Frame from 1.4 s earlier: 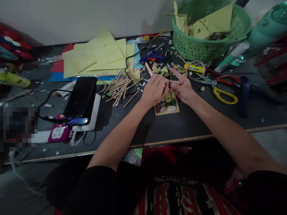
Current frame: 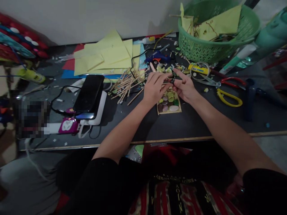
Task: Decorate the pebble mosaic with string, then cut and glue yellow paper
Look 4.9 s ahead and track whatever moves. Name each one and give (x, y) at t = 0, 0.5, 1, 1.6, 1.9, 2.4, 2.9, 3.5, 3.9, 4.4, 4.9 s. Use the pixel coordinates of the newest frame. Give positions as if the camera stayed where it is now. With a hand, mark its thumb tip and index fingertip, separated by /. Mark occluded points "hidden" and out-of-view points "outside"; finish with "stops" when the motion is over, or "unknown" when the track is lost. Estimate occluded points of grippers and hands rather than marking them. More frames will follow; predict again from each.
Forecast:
small dark teal pebble: (173, 81) (171, 81) (174, 80) (183, 73) (177, 77) (174, 79) (173, 81) (177, 79) (176, 80) (173, 81) (175, 80)
left hand: (173, 86)/(171, 78) (171, 83)/(168, 85) (174, 85)/(170, 87) (178, 91)/(174, 91) (152, 71)/(150, 78) (147, 85)/(147, 87) (150, 84)/(145, 82) (176, 85)/(172, 81) (172, 86)/(171, 83) (171, 85)/(169, 85) (173, 81)/(171, 79)
right hand: (174, 82)/(174, 69) (172, 82)/(175, 68) (175, 78)/(177, 67) (184, 71)/(185, 63) (179, 75)/(181, 63) (176, 79)/(180, 64) (175, 80)/(178, 65) (179, 77)/(175, 66) (177, 79)/(172, 70) (175, 81)/(173, 70) (175, 82)/(177, 65)

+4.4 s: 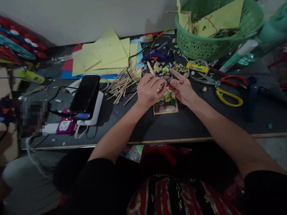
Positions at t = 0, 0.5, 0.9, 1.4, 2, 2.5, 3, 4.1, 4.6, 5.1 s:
left hand: (166, 85)/(164, 85) (167, 80)/(166, 78) (166, 82)/(164, 83) (167, 84)/(164, 85) (166, 84)/(164, 85) (168, 84)/(165, 85) (162, 78)/(163, 79) (168, 82)/(165, 81) (166, 84)/(163, 85) (163, 83)/(164, 86)
right hand: (169, 81)/(169, 68) (170, 81)/(173, 64) (169, 84)/(175, 62) (168, 86)/(174, 61) (168, 86)/(174, 61) (172, 79)/(195, 53) (172, 77)/(174, 61) (169, 82)/(178, 59) (167, 86)/(178, 59) (168, 87)/(174, 62)

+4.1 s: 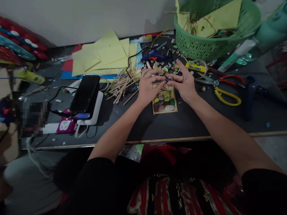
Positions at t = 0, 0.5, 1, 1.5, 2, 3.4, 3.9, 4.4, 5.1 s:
left hand: (167, 81)/(164, 81) (166, 83)/(162, 85) (163, 83)/(163, 86) (164, 82)/(164, 85) (164, 79)/(162, 84) (169, 81)/(165, 82) (169, 84)/(165, 86) stops
right hand: (168, 81)/(177, 59) (166, 85)/(177, 59) (167, 86)/(172, 62) (166, 86)/(173, 61) (172, 80)/(180, 57) (166, 85)/(173, 61) (167, 88)/(166, 76) (166, 89)/(167, 70) (167, 86)/(169, 69)

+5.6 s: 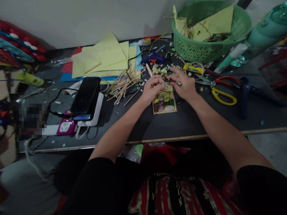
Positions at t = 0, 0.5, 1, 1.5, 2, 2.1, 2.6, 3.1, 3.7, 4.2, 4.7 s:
left hand: (164, 84)/(162, 87) (169, 87)/(155, 86) (164, 80)/(158, 85) (150, 71)/(156, 81) (150, 72)/(155, 70) (152, 74)/(154, 69) (153, 80)/(154, 82) (155, 80)/(151, 83) (155, 79)/(148, 85) (154, 77)/(155, 79) (155, 79)/(152, 82)
right hand: (169, 82)/(169, 68) (168, 82)/(170, 67) (166, 84)/(170, 67) (166, 85)/(170, 68) (165, 86)/(169, 69) (165, 86)/(169, 68) (168, 81)/(166, 70) (167, 84)/(165, 72) stops

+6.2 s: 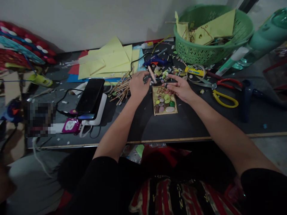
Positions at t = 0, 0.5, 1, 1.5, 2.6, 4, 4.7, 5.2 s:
left hand: (153, 78)/(151, 74) (166, 88)/(168, 82) (165, 88)/(167, 80) (164, 85)/(163, 79) stops
right hand: (166, 86)/(167, 76) (167, 86)/(166, 75) (166, 85)/(166, 75) (171, 81)/(170, 82) (168, 85)/(166, 84) (169, 82)/(167, 85) (168, 84)/(166, 84) (166, 86)/(165, 85)

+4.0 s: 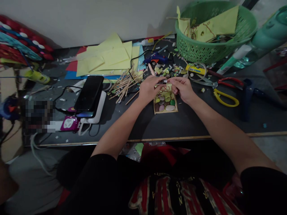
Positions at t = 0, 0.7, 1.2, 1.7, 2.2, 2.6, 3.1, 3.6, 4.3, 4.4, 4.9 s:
small dark teal pebble: (165, 81) (164, 81) (164, 82) (164, 82) (164, 82) (163, 81) (165, 84) (165, 80) (162, 78) (162, 78) (158, 80)
left hand: (165, 85)/(165, 79) (164, 85)/(165, 79) (163, 85)/(164, 79) (164, 86)/(164, 80) (164, 84)/(164, 80) (161, 81)/(162, 79) (162, 89)/(165, 80) (165, 84)/(165, 79) (165, 80)/(165, 75) (165, 81)/(165, 75) (162, 80)/(165, 76)
right hand: (170, 80)/(167, 83) (168, 82)/(166, 82) (166, 84)/(165, 83) (165, 85)/(165, 83) (168, 86)/(165, 82) (168, 87)/(165, 82) (168, 86)/(165, 82) (169, 85)/(166, 81) (166, 89)/(164, 76) (166, 90)/(163, 75) (166, 91)/(162, 79)

